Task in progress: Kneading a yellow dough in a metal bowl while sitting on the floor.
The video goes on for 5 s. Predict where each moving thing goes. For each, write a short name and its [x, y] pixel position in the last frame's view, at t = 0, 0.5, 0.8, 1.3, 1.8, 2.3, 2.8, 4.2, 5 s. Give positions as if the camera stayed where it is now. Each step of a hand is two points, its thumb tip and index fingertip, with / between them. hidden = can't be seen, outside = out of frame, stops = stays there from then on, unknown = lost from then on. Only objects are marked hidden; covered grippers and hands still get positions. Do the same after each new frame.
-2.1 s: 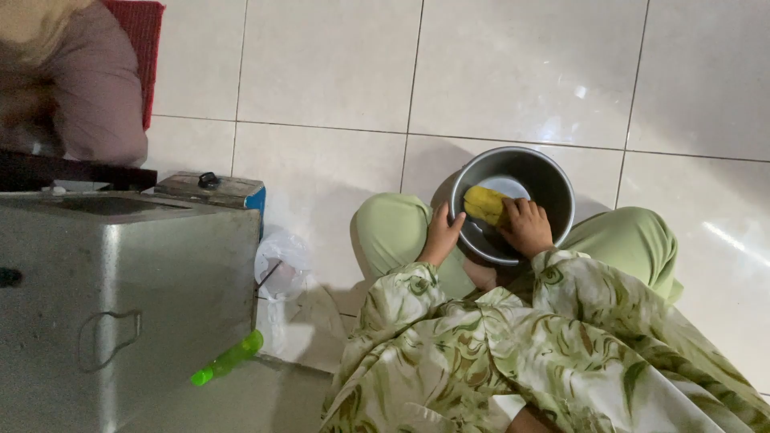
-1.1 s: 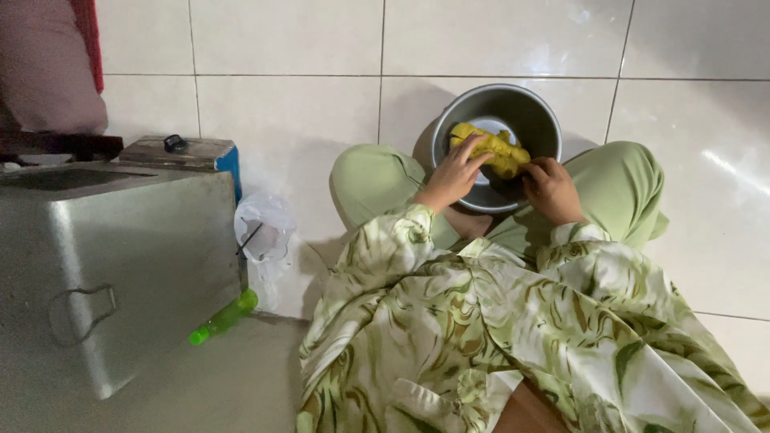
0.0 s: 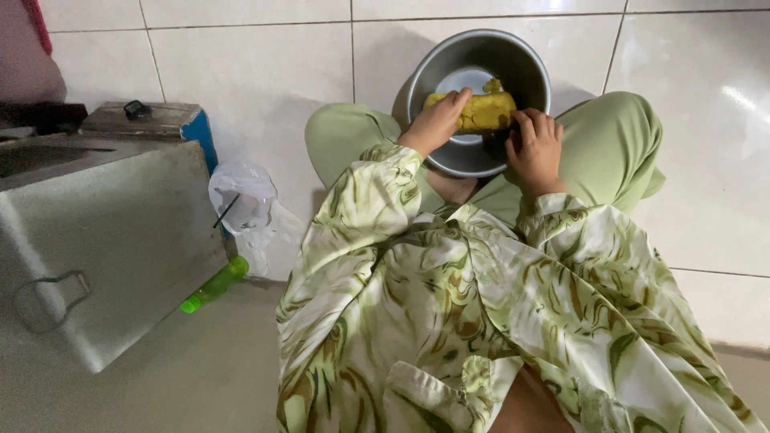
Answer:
yellow dough: [474, 111] [469, 111] [473, 106] [468, 110] [471, 103] [471, 91] stops
left hand: [453, 128]/[465, 97] [450, 123]/[456, 95] [455, 121]/[463, 88] [443, 115]/[456, 105] [443, 110]/[455, 82] [442, 105]/[459, 79] [439, 115]/[464, 73] [440, 109]/[455, 81] [446, 124]/[461, 79]
right hand: [510, 137]/[514, 111] [486, 133]/[487, 94] [489, 129]/[494, 91] [485, 131]/[493, 114] [485, 119]/[496, 82] [487, 117]/[493, 89] [482, 122]/[488, 78] [490, 131]/[494, 87] [492, 116]/[490, 94]

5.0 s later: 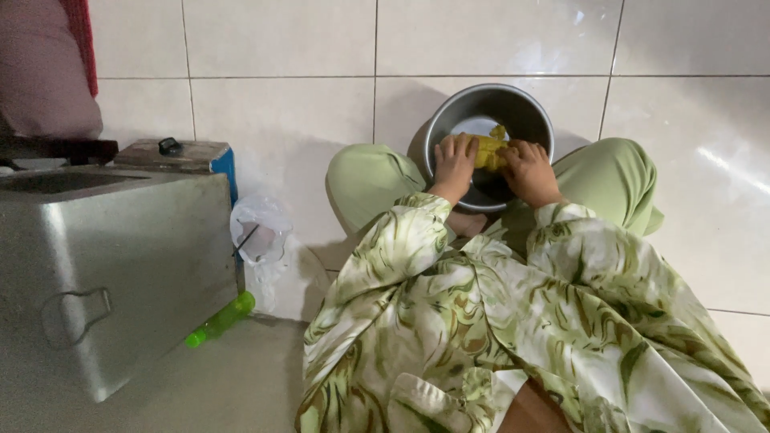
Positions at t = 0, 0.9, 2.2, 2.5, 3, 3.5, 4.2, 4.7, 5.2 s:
yellow dough: [486, 152] [467, 160] [502, 133] [490, 158] [489, 153] [495, 147] [481, 132] [489, 159] [470, 162]
left hand: [461, 178]/[475, 139] [459, 183]/[476, 153] [496, 146]/[515, 125] [479, 185]/[494, 162] [478, 174]/[485, 152] [470, 169]/[479, 149] [491, 141]/[489, 107] [471, 170]/[490, 141] [458, 157]/[465, 147]
right hand: [505, 171]/[502, 152] [519, 169]/[542, 138] [535, 163]/[544, 141] [536, 154]/[552, 136] [537, 156]/[552, 138] [538, 154]/[555, 136] [536, 160]/[551, 139] [537, 155]/[551, 135] [474, 184]/[463, 136]

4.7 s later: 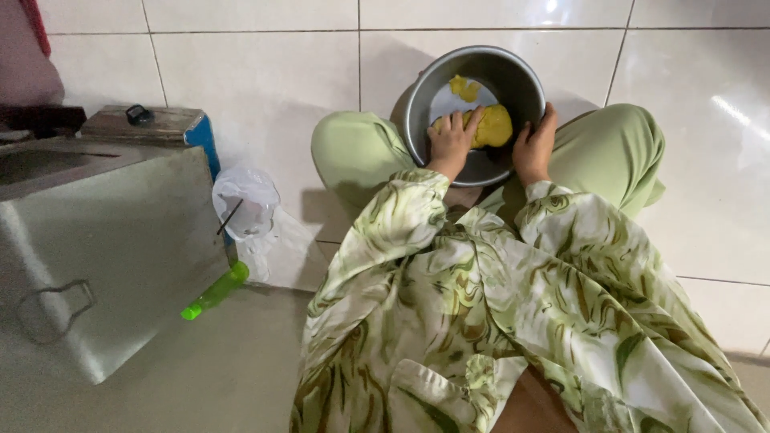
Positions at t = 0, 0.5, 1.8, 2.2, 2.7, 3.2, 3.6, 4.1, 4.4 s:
yellow dough: [480, 126] [459, 131] [475, 99] [463, 113] [489, 107] [490, 116] [488, 135] [473, 105] [481, 125]
round metal bowl: [475, 117] [478, 118] [490, 117] [490, 121] [493, 118] stops
left hand: [460, 138]/[481, 107] [444, 126]/[452, 116] [424, 120]/[421, 80] [425, 115]/[422, 84] [428, 117]/[426, 83] stops
right hand: [530, 124]/[546, 102] [461, 155]/[451, 102] [481, 120]/[481, 79] [468, 133]/[466, 94] [484, 118]/[487, 74] [475, 123]/[463, 88] [468, 150]/[451, 137] [471, 122]/[478, 81] [468, 147]/[463, 105]

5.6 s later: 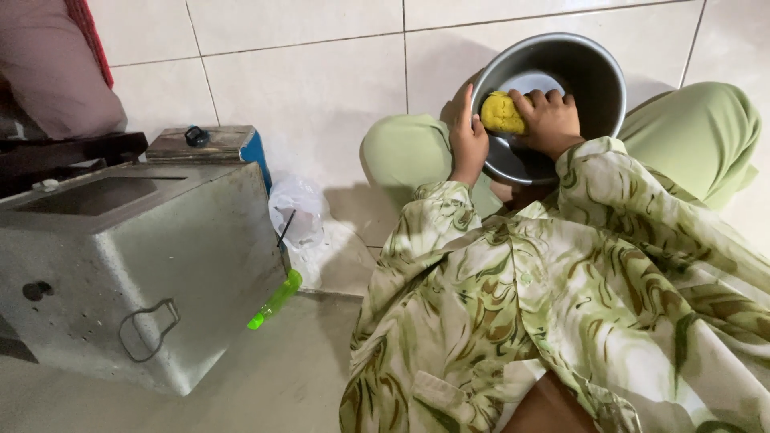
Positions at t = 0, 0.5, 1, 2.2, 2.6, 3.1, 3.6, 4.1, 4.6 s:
yellow dough: [510, 113] [529, 97] [517, 127] [521, 129] [531, 118] [516, 115] [525, 120] [522, 113] [524, 104]
left hand: [476, 124]/[470, 88] [473, 124]/[467, 89] [475, 123]/[467, 89] [477, 122]/[469, 87] [473, 121]/[469, 88] [480, 122]/[471, 87] [546, 129]/[544, 118] [524, 113]/[523, 103] [525, 125]/[520, 83]
right hand: [516, 137]/[514, 89] [544, 115]/[519, 91] [521, 95]/[522, 68] [521, 116]/[526, 108] [512, 138]/[510, 96] [511, 142]/[526, 85] [521, 139]/[534, 106] [500, 135]/[515, 101] [520, 149]/[543, 84]

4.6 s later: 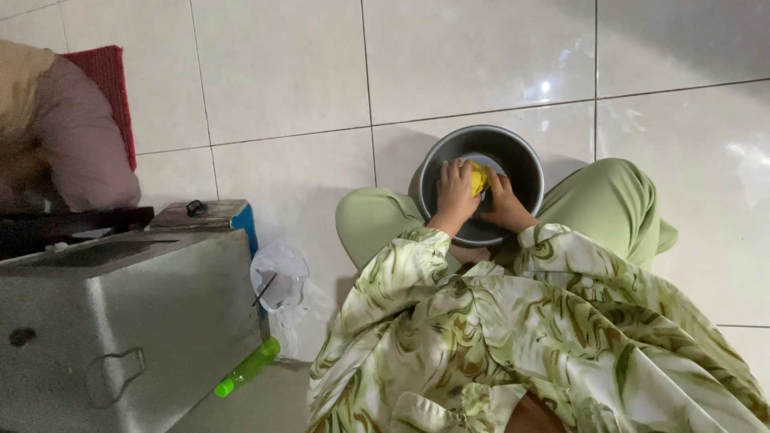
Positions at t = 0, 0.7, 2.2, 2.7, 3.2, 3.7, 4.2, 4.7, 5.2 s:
yellow dough: [474, 179] [474, 173] [477, 167] [460, 178] [475, 165] [458, 175] [465, 174] [464, 170] [470, 162]
left hand: [478, 196]/[469, 163] [477, 186]/[488, 177] [426, 178]/[426, 149] [429, 171]/[427, 142] [429, 175]/[427, 148] [427, 174]/[423, 145] [429, 173]/[425, 143] [431, 178]/[427, 148] [461, 200]/[481, 166]
right hand: [476, 216]/[488, 164] [484, 202]/[494, 160] [483, 197]/[474, 157] [464, 201]/[453, 169] [479, 190]/[475, 151] [460, 199]/[458, 163] [459, 201]/[460, 163] [461, 195]/[461, 157] [471, 210]/[484, 163]

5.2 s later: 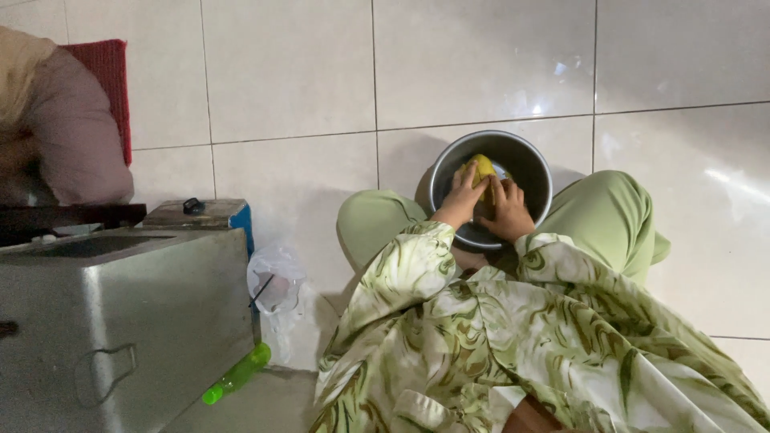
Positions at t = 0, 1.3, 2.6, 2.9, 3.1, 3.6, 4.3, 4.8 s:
yellow dough: [480, 173] [472, 212] [484, 204] [491, 195] stops
left hand: [468, 211]/[490, 178] [458, 229]/[482, 195] [514, 223]/[516, 224] [509, 210]/[518, 208] [483, 219]/[501, 191] [511, 201]/[518, 202] [474, 201]/[507, 187] [474, 216]/[497, 186]
right hand: [479, 221]/[494, 175] [479, 233]/[482, 196] [530, 198]/[543, 177] [532, 196]/[544, 176] [534, 195]/[547, 176] [532, 194]/[544, 175] stops

